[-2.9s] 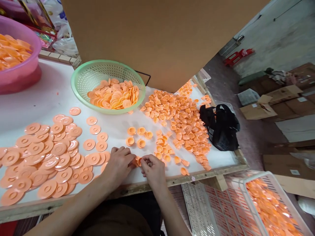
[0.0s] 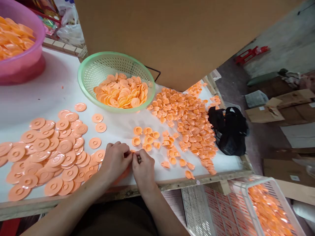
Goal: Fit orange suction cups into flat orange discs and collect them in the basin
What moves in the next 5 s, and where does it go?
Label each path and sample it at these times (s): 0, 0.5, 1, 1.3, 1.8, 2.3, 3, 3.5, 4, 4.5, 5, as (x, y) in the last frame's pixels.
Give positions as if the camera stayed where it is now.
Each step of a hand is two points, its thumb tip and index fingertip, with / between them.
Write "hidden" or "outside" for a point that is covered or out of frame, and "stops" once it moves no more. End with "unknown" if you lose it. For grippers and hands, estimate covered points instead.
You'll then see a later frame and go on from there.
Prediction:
orange suction cup: (133, 153) (132, 142) stops
orange suction cup: hidden (156, 147) (139, 152) (140, 159) (139, 160) (139, 156) (144, 148) stops
orange suction cup: (165, 165) (165, 165) (165, 165) (165, 165) (165, 165) (165, 165) (164, 169) (140, 159) (140, 160) (136, 164) (136, 163)
flat orange disc: (101, 128) (101, 128) (101, 128) (101, 128) (101, 128) (101, 128) (101, 129) (126, 156) (135, 161) (134, 165) (134, 165)
flat orange disc: (97, 118) (97, 118) (97, 118) (97, 118) (97, 118) (97, 118) (97, 118) (124, 144) (127, 147) stops
flat orange disc: hidden (119, 159) (128, 158) (136, 159) (137, 161) (140, 156) (144, 150) stops
left hand: (130, 153)/(128, 159) (123, 149)/(127, 150) (125, 158)/(126, 159) (134, 158)/(134, 161) (134, 158)/(135, 162) (137, 157)/(135, 162) (107, 131)/(110, 128) (122, 156)/(127, 149) (129, 161)/(131, 151) (130, 162)/(131, 166) (131, 164)/(130, 167)
right hand: (136, 154)/(134, 158) (160, 149)/(157, 144) (140, 152)/(138, 152) (141, 157)/(142, 160) (141, 157)/(142, 161) (142, 157)/(142, 161) (169, 168)/(164, 163) (142, 157)/(140, 158) (141, 157)/(141, 160) (138, 161)/(139, 166) (139, 161)/(140, 165)

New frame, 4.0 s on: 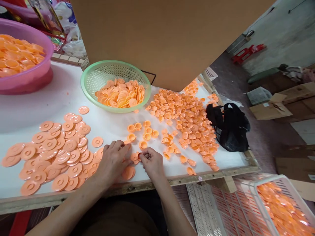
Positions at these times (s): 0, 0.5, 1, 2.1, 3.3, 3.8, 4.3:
orange suction cup: (140, 156) (136, 160) (136, 160) (143, 142) (143, 142) (143, 142) hidden
orange suction cup: hidden hidden hidden (166, 155) (136, 160) (135, 156) (144, 143)
flat orange disc: (135, 158) (134, 161) (134, 162) (143, 157) hidden hidden hidden
left hand: (130, 158)/(131, 148) (130, 159)/(132, 162) (132, 160)/(130, 164) (133, 154)/(136, 151) (132, 160)/(131, 162) (133, 157)/(133, 162) (126, 153)/(127, 150)
right hand: (140, 153)/(141, 156) (138, 157)/(139, 162) (139, 157)/(140, 161) (170, 156)/(167, 153) (138, 158)/(139, 162) (138, 158)/(138, 162) (168, 146)/(166, 140)

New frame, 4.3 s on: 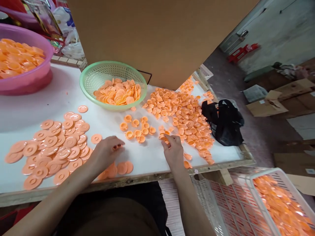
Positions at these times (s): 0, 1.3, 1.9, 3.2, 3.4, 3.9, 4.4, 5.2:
orange suction cup: hidden hidden (162, 143) (141, 150) (141, 150) (136, 141) hidden hidden
orange suction cup: (133, 109) (133, 109) (133, 109) (133, 109) (133, 109) (135, 108) (160, 139) (149, 151)
flat orange disc: (128, 167) (128, 167) (128, 167) (128, 167) (128, 167) (128, 167) (148, 153) (148, 152)
left hand: (124, 148)/(126, 145) (122, 141)/(121, 141) (134, 153)/(136, 154) (138, 151)/(140, 155) (139, 151)/(137, 156) (132, 140)/(132, 138) (144, 155)/(148, 152) (146, 152)/(149, 155)
right hand: (165, 141)/(164, 135) (151, 158)/(149, 159) (164, 142)/(161, 141) (144, 151)/(144, 154) (143, 151)/(142, 155) (137, 111)/(138, 107) (161, 138)/(158, 134) (152, 152)/(152, 155)

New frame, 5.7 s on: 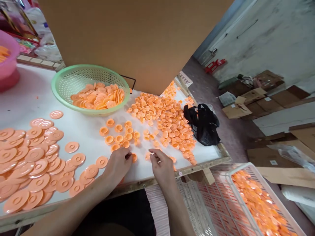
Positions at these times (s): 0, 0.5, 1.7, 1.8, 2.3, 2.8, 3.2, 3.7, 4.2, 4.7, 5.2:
orange suction cup: (148, 157) (128, 176) (127, 170) (127, 170) hidden hidden hidden (124, 172) (117, 168) stops
orange suction cup: hidden hidden (149, 136) (147, 137) (114, 167) (113, 162) (112, 167) (112, 167) (107, 151) (106, 151) (105, 154)
flat orange disc: hidden (118, 179) (127, 172) (127, 172) hidden hidden hidden hidden hidden hidden hidden
left hand: (129, 155)/(131, 159) (113, 177)/(120, 176) (115, 163)/(117, 166) (103, 163)/(106, 160) (110, 167)/(112, 169) (111, 165)/(108, 171) (111, 164)/(112, 169) (76, 152)/(78, 148) (99, 147)/(102, 150) (103, 150)/(102, 154) (82, 151)/(85, 146)
right hand: (148, 156)/(145, 151) (134, 173)/(131, 174) (149, 136)/(147, 134) (149, 135)/(145, 135) (118, 162)/(115, 166) (119, 161)/(115, 167) (118, 163)/(114, 166) (115, 169)/(119, 151) (115, 149)/(112, 148) (111, 147)/(110, 151) (118, 163)/(122, 146)

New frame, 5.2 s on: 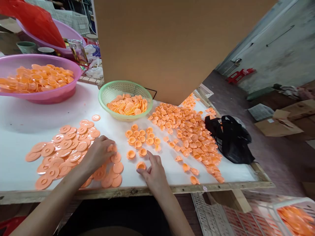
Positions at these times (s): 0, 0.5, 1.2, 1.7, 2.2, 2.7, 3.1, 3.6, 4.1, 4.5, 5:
orange suction cup: hidden hidden hidden (179, 160) (159, 169) (156, 167) (156, 166) (154, 165) (152, 167) (160, 156) (160, 156)
orange suction cup: hidden hidden hidden hidden (181, 180) (181, 180) (181, 180) (181, 180) (181, 180) (183, 180) (151, 167)
flat orange disc: hidden hidden (137, 180) (154, 169) (155, 170) hidden hidden hidden hidden hidden hidden
left hand: (113, 149)/(115, 145) (111, 158)/(113, 152) (123, 165)/(125, 166) (131, 172)/(130, 178) (151, 169)/(153, 173) (152, 167)/(156, 170) (153, 165)/(155, 171) (147, 161)/(151, 160) (149, 165)/(150, 172) (139, 173)/(145, 175) (143, 169)/(144, 170)
right hand: (141, 165)/(146, 149) (122, 170)/(118, 166) (144, 173)/(142, 172) (183, 163)/(179, 159) (164, 168)/(161, 167) (160, 170)/(159, 171) (158, 168)/(157, 172) (155, 163)/(153, 164) (154, 168)/(151, 169) (178, 178)/(177, 171) (152, 169)/(152, 169)

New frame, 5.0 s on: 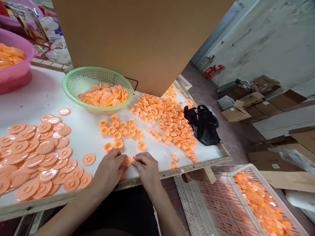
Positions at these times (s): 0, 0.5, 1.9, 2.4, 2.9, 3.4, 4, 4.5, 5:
orange suction cup: (132, 159) (129, 159) (132, 167) (110, 145) (97, 135) stops
orange suction cup: hidden hidden hidden hidden (141, 137) (132, 165) (123, 159) (118, 152) (120, 157)
flat orange disc: (127, 161) (126, 162) (131, 167) (110, 147) (97, 137) stops
flat orange disc: hidden hidden hidden hidden (109, 166) (121, 162) (120, 162) (117, 153) (119, 158)
left hand: (126, 162)/(127, 163) (123, 161)/(129, 162) (130, 166)/(134, 163) (109, 145)/(108, 141) (93, 145)/(93, 145) (113, 165)/(118, 165) (116, 162)/(121, 163) (117, 153)/(119, 157) (118, 153)/(116, 159)
right hand: (134, 161)/(134, 161) (131, 163)/(125, 164) (136, 170)/(130, 160) (132, 150)/(130, 145) (137, 138)/(141, 137) (132, 164)/(132, 160) (126, 159)/(126, 162) (122, 154)/(122, 158) (130, 149)/(128, 153)

